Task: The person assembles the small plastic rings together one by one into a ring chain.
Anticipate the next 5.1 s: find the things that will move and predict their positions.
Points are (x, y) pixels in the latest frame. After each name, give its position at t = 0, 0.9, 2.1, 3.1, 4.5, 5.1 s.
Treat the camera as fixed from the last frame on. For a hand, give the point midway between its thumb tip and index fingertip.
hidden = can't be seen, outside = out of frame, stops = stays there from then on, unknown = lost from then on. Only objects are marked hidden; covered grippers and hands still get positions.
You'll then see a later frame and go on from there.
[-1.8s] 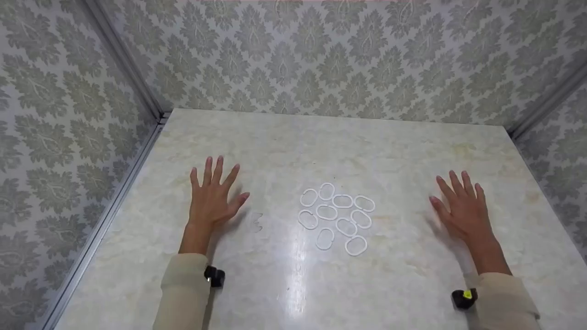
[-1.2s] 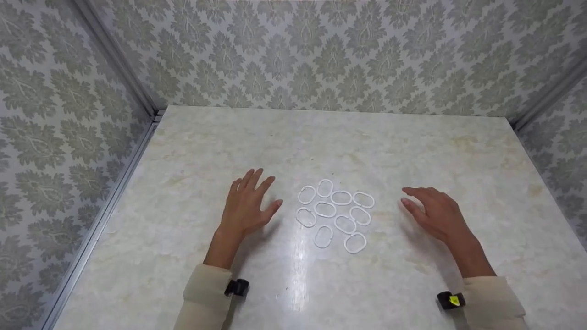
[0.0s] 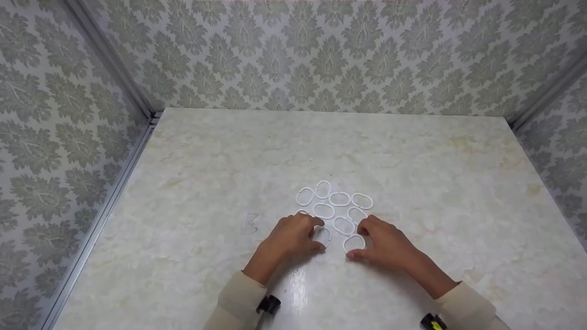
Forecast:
white oval plastic ring: (322, 237) (322, 238) (323, 231) (327, 229) stops
white oval plastic ring: (354, 244) (355, 241) (355, 231) (349, 226) (338, 220) (336, 218)
left hand: (318, 237) (317, 236) (316, 222) (319, 225) (321, 236) (295, 204)
right hand: (348, 244) (348, 241) (354, 228) (346, 217) (338, 214) (336, 214)

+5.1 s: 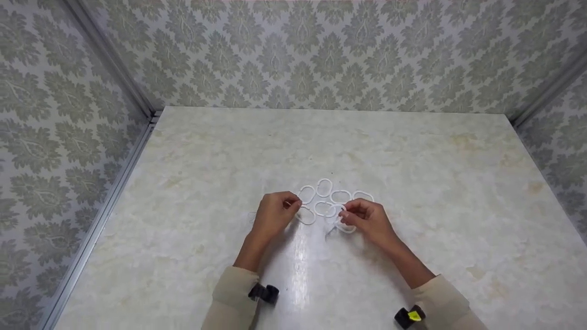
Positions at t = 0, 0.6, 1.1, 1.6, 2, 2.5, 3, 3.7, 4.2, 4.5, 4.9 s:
white oval plastic ring: (332, 229) (334, 228) (331, 224) (325, 225) (321, 224) (321, 226) (322, 227) (324, 228) (325, 230) (310, 234) (301, 242)
white oval plastic ring: (337, 216) (338, 215) (332, 211) (327, 209) (327, 208) (326, 208) (326, 209) (328, 212) (320, 220) (305, 219) (302, 223)
white oval plastic ring: (363, 198) (363, 198) (363, 198) (363, 198) (363, 198) (365, 199) (365, 196) (351, 197) (333, 211) (334, 211) (324, 214)
left hand: (296, 203) (295, 194) (324, 210) (318, 210) (316, 209) (316, 209) (317, 209) (319, 212) (310, 217) (293, 219) (289, 222)
right hand: (337, 212) (338, 210) (337, 207) (350, 194) (363, 184) (359, 191) (362, 190) (347, 189) (330, 202) (331, 203) (326, 208)

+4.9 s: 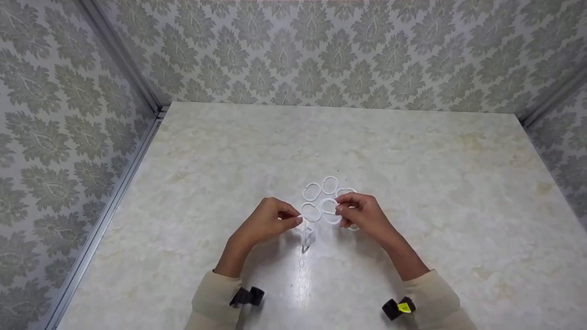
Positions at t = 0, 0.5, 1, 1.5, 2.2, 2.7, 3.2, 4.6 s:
white oval plastic ring: (307, 238) (309, 235) (321, 245) (333, 242) (305, 236) (308, 232) hidden hidden
white oval plastic ring: (308, 220) (311, 221) (321, 231) (328, 230) (320, 233) (320, 232) hidden hidden
white oval plastic ring: (331, 211) (325, 213) (335, 221) (347, 225) (339, 233) stops
left hand: (296, 219) (305, 219) (312, 224) (314, 235) (288, 229) (299, 219) (329, 225) (326, 225)
right hand: (332, 205) (325, 206) (333, 213) (343, 217) (338, 225) (337, 225) (335, 225) (368, 202)

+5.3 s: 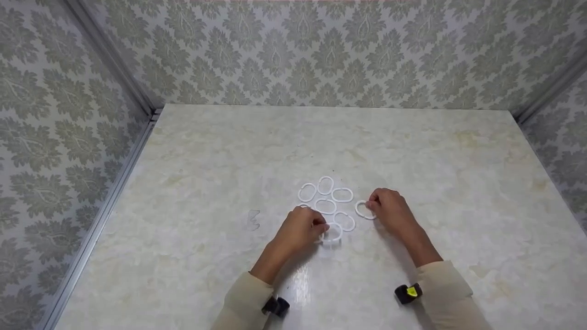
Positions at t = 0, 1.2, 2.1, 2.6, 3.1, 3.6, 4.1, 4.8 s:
white oval plastic ring: (332, 232) (328, 227) (327, 226) (326, 230) (322, 235) stops
white oval plastic ring: (365, 210) (349, 224) (338, 232) (344, 228) (341, 230) stops
right hand: (364, 203) (348, 217) (336, 225) (339, 220) (336, 222) (335, 222) (332, 221) (342, 214)

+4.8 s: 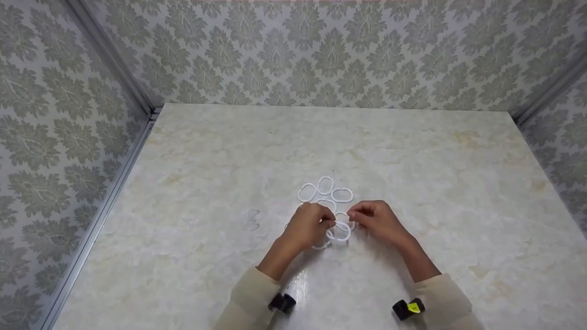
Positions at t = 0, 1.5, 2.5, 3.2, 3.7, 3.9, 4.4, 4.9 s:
white oval plastic ring: (343, 220) (349, 219) (347, 233) (344, 241) (343, 230) (347, 227) (354, 222) (353, 222)
right hand: (343, 214) (349, 222) (346, 224) (341, 232) (344, 223) (348, 217) (353, 213) (353, 214)

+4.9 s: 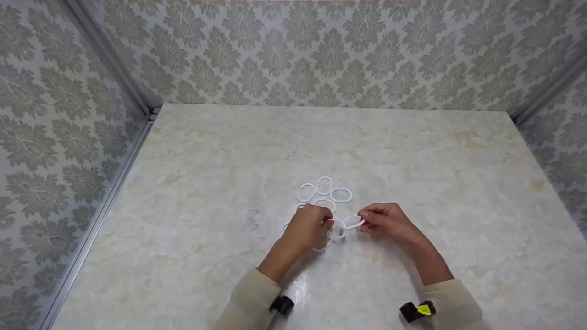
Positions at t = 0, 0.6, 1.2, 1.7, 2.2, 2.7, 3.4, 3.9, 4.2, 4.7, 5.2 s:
white oval plastic ring: (341, 195) (341, 195) (341, 195) (341, 195) (342, 195) (345, 192) (349, 192) (363, 202) (365, 214) (364, 226) (363, 222)
left hand: (327, 220) (340, 227) (337, 221) (337, 220) (339, 221) (339, 220) (337, 219) (337, 220) (335, 220) (334, 219) (338, 225)
right hand: (352, 214) (351, 215) (356, 200) (343, 194) (339, 195) (345, 193) (350, 196) (360, 194) (356, 202) (354, 213) (357, 211)

